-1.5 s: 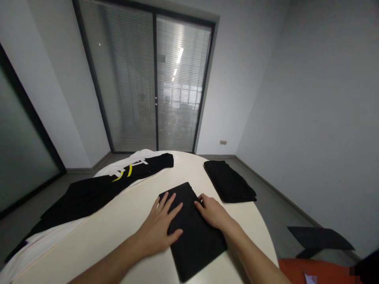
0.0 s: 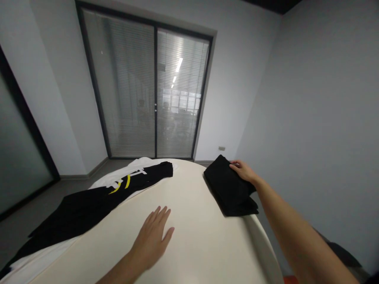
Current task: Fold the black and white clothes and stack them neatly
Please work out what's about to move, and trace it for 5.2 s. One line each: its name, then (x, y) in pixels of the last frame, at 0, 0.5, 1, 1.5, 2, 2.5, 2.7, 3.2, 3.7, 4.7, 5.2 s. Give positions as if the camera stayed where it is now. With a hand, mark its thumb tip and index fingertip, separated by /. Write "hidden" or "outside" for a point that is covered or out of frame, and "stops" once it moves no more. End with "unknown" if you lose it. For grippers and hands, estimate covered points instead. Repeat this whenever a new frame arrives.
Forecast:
folded plain black garment: (228, 184) (228, 189) (229, 190) stops
black T-shirt with white and yellow print: (99, 200) (99, 200) (99, 200) (99, 200) (99, 200) (109, 198) (119, 204) (131, 210) (144, 209) (144, 221) (161, 221)
left hand: (171, 228)/(171, 211) (171, 228)/(170, 211) (171, 228)/(170, 211) (166, 220)/(169, 210) (141, 196)/(136, 188) (153, 200)/(152, 185) (164, 212)/(170, 196) (166, 218)/(175, 198) (163, 222)/(168, 218) (174, 220)/(174, 206) (161, 204)/(167, 203)
right hand: (230, 166)/(229, 165) (233, 175)/(234, 172) (213, 180)/(219, 176) (193, 197)/(194, 195) (193, 200)/(194, 194) (193, 200)/(194, 195) (181, 212)/(185, 189) (187, 199)/(183, 198) (190, 205)/(192, 199) (186, 209)/(182, 191) (191, 202)/(182, 203)

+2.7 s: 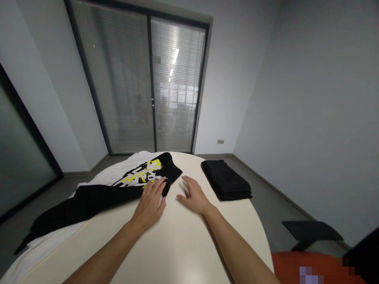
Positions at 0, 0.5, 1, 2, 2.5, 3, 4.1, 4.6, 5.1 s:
black T-shirt with white and yellow print: (121, 192) (132, 196) (145, 196) (145, 205) (160, 205) (156, 211) (165, 222) (164, 197) (165, 201)
left hand: (162, 196)/(168, 183) (165, 202)/(172, 184) (162, 206)/(167, 202) (172, 204)/(172, 191) (159, 188)/(165, 188) (148, 181)/(146, 181) (163, 202)/(167, 190) (134, 180)/(134, 171) (155, 193)/(147, 183)
right hand: (179, 197)/(182, 177) (184, 185)/(181, 185) (188, 191)/(189, 186) (183, 193)/(179, 177) (188, 187)/(180, 188) (186, 192)/(188, 190) (197, 197)/(186, 180) (199, 183)/(198, 166) (188, 205)/(187, 195)

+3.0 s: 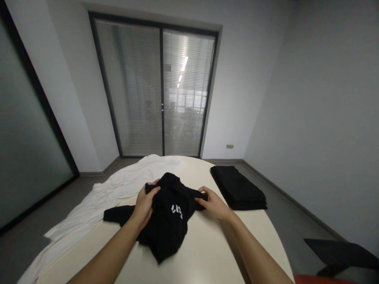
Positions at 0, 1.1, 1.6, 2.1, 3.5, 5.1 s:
black T-shirt with white and yellow print: (166, 216) (175, 229) (174, 202) (175, 206) (183, 194) (194, 206)
left hand: (159, 186)/(157, 185) (173, 208)/(178, 196) (146, 184)/(146, 174) (165, 198)/(157, 187) (172, 204)/(168, 188) (180, 219)/(185, 217)
right hand: (196, 198)/(198, 196) (208, 205)/(196, 186) (209, 190)/(208, 172) (198, 212)/(197, 202) (197, 213)/(193, 200) (218, 182)/(214, 175)

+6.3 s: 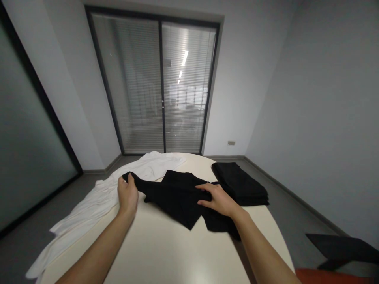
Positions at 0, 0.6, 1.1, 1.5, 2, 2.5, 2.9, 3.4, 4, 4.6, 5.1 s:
black T-shirt with white and yellow print: (186, 200) (189, 199) (183, 227) (184, 231) (187, 233) (179, 233) (179, 232) (175, 226) (177, 213) (177, 211) (178, 207)
left hand: (130, 173)/(131, 175) (173, 208)/(174, 209) (174, 206)/(178, 199) (173, 206)/(172, 213) (160, 198)/(157, 185) (146, 185)/(146, 186) (152, 184)/(148, 181) (149, 168)/(146, 166) (154, 180)/(150, 170) (162, 195)/(158, 185) (166, 199)/(163, 188)
right hand: (198, 203)/(195, 189) (212, 176)/(208, 173) (198, 218)/(193, 219) (194, 209)/(196, 215) (222, 197)/(222, 200) (213, 191)/(209, 186) (217, 188)/(217, 187) (221, 170)/(215, 169) (202, 177)/(203, 172) (192, 190)/(199, 181) (216, 176)/(214, 174)

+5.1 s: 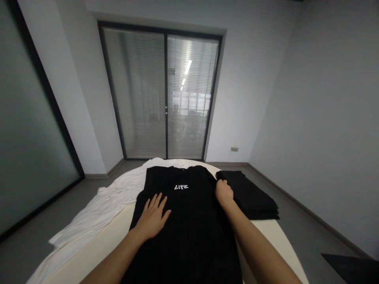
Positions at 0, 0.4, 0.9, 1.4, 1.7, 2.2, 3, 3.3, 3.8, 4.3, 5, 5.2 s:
black T-shirt with white and yellow print: (182, 219) (183, 218) (183, 217) (184, 223) (183, 225) (183, 220) (184, 225) (184, 226) (185, 226) (184, 227) stops
left hand: (169, 210)/(167, 197) (170, 211)/(168, 197) (173, 216)/(172, 199) (185, 246)/(191, 228) outside/(209, 278) (189, 242)/(192, 243) outside outside/(235, 283) outside outside outside outside
right hand: (221, 186)/(219, 184) (227, 172)/(227, 172) (229, 170)/(229, 169) (215, 221)/(212, 212) (215, 234)/(213, 231) (222, 237)/(221, 232) (221, 220)/(217, 215) (214, 222)/(215, 215) (216, 219)/(214, 214) (207, 218)/(212, 216) (209, 211)/(211, 209) (202, 200)/(204, 199)

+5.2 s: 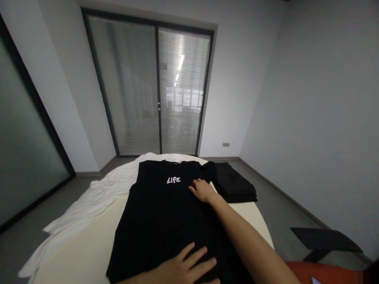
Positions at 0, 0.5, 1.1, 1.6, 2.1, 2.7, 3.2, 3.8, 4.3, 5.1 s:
black T-shirt with white and yellow print: (173, 212) (171, 212) (170, 211) (169, 210) (171, 210) (171, 211) (166, 210) (160, 207) stops
left hand: outside/(220, 283) (154, 197)/(156, 190) (148, 198)/(153, 193) (147, 197)/(152, 193) (145, 194)/(150, 191) (138, 189)/(141, 180) (134, 187)/(140, 182) (135, 187)/(144, 182) (131, 184)/(138, 177) (130, 186)/(134, 182)
right hand: (190, 187)/(193, 187) (188, 185)/(191, 186) (149, 260)/(137, 255) outside/(86, 281) outside (127, 279)/(113, 274) (155, 178)/(154, 176) (144, 162)/(147, 163) (149, 162)/(147, 157) (148, 166)/(147, 161)

